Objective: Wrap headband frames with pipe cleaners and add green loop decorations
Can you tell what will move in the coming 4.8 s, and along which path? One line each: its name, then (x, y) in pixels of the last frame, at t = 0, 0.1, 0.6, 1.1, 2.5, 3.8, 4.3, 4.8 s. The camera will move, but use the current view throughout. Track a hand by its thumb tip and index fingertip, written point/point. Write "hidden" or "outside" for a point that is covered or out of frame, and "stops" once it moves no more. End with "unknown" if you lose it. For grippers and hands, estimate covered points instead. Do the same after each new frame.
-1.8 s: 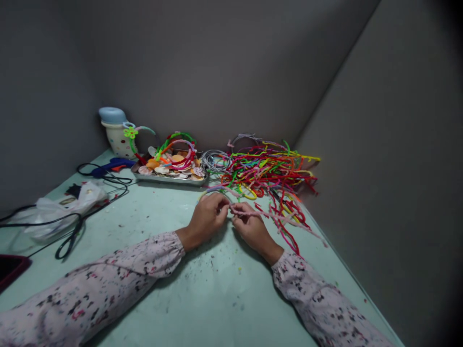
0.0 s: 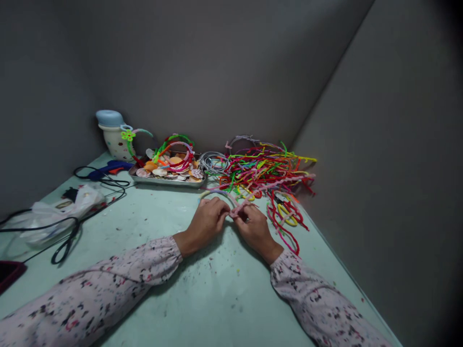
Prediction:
pink pipe cleaner: (266, 188) (264, 188) (246, 180) (241, 184) (240, 186) (237, 188) stops

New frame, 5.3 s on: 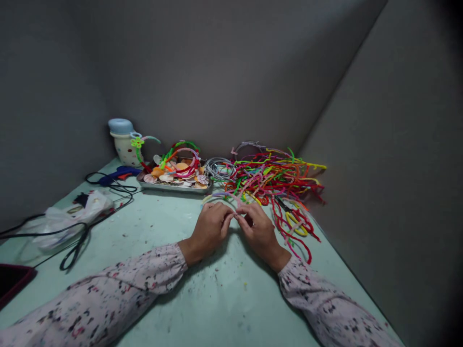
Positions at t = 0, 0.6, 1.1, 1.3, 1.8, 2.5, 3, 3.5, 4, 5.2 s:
pink pipe cleaner: (240, 195) (235, 188) (235, 186) (236, 187) (236, 187) (235, 185) (238, 181) (275, 214) (287, 208) (284, 229)
left hand: (232, 215)/(234, 218) (226, 207)/(228, 209) (226, 205)/(229, 208) (227, 206)/(229, 209) (228, 207)/(230, 210) (226, 203)/(229, 203) (229, 210)/(236, 207) stops
right hand: (239, 216)/(237, 213) (233, 206)/(230, 205) (235, 208)/(232, 204) (234, 207)/(232, 207) (234, 206)/(231, 206) (235, 207)/(236, 203) (241, 199)/(233, 207) (235, 209)/(237, 209) (232, 210)/(234, 211) (238, 209)/(234, 206)

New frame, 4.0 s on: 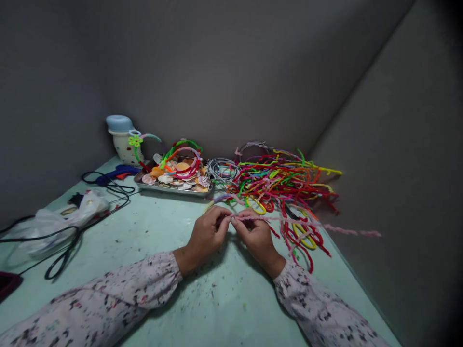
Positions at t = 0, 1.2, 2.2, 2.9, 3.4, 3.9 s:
pink pipe cleaner: (297, 222) (292, 247) (297, 237) (295, 235) (288, 215) (283, 206)

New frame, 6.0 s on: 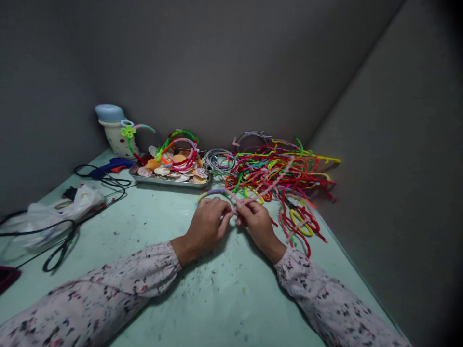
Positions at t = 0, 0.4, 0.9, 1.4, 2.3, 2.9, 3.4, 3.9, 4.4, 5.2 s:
pink pipe cleaner: (269, 189) (268, 190) (263, 190) (262, 190) (266, 201) (268, 207) (267, 214) (269, 218) (271, 229) (274, 239)
left hand: (230, 213)/(230, 215) (230, 212)/(233, 209) (230, 211)/(235, 209) (229, 209)/(233, 209) (227, 207)/(229, 209) stops
right hand: (238, 203)/(237, 208) (238, 202)/(237, 209) (242, 201)/(238, 206) (241, 202)/(238, 206) (236, 207)/(235, 208) (233, 209)/(233, 209) stops

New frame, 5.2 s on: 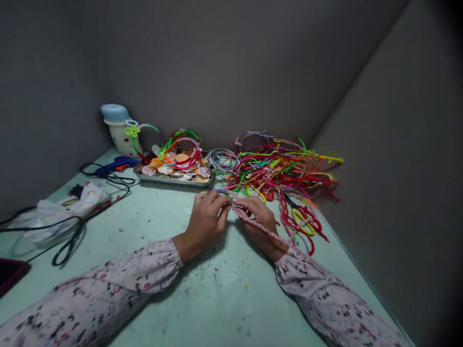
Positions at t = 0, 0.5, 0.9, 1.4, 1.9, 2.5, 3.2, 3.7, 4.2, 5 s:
pink pipe cleaner: (276, 237) (279, 244) (279, 240) (276, 236) (282, 189) (282, 199) (252, 177) stops

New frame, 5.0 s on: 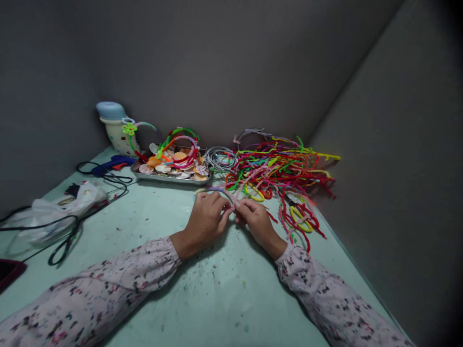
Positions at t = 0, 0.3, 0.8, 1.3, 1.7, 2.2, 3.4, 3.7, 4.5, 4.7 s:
pink pipe cleaner: (250, 176) (247, 178) (240, 183) (240, 183) (240, 183) (240, 184) (239, 180) (238, 180) (234, 171) (246, 166)
left hand: (231, 210)/(230, 210) (230, 209)/(230, 209) (229, 207)/(230, 207) (230, 207)/(230, 208) (229, 207)/(229, 207) (229, 206)/(229, 207) (228, 204)/(231, 204) (228, 204)/(231, 203) stops
right hand: (236, 203)/(235, 211) (239, 204)/(238, 203) (236, 209)/(233, 205) (237, 209)/(233, 205) (236, 209)/(232, 206) (236, 209)/(232, 205) (238, 206)/(235, 190) (235, 209)/(229, 196) (234, 209)/(229, 204) (236, 209)/(230, 203)

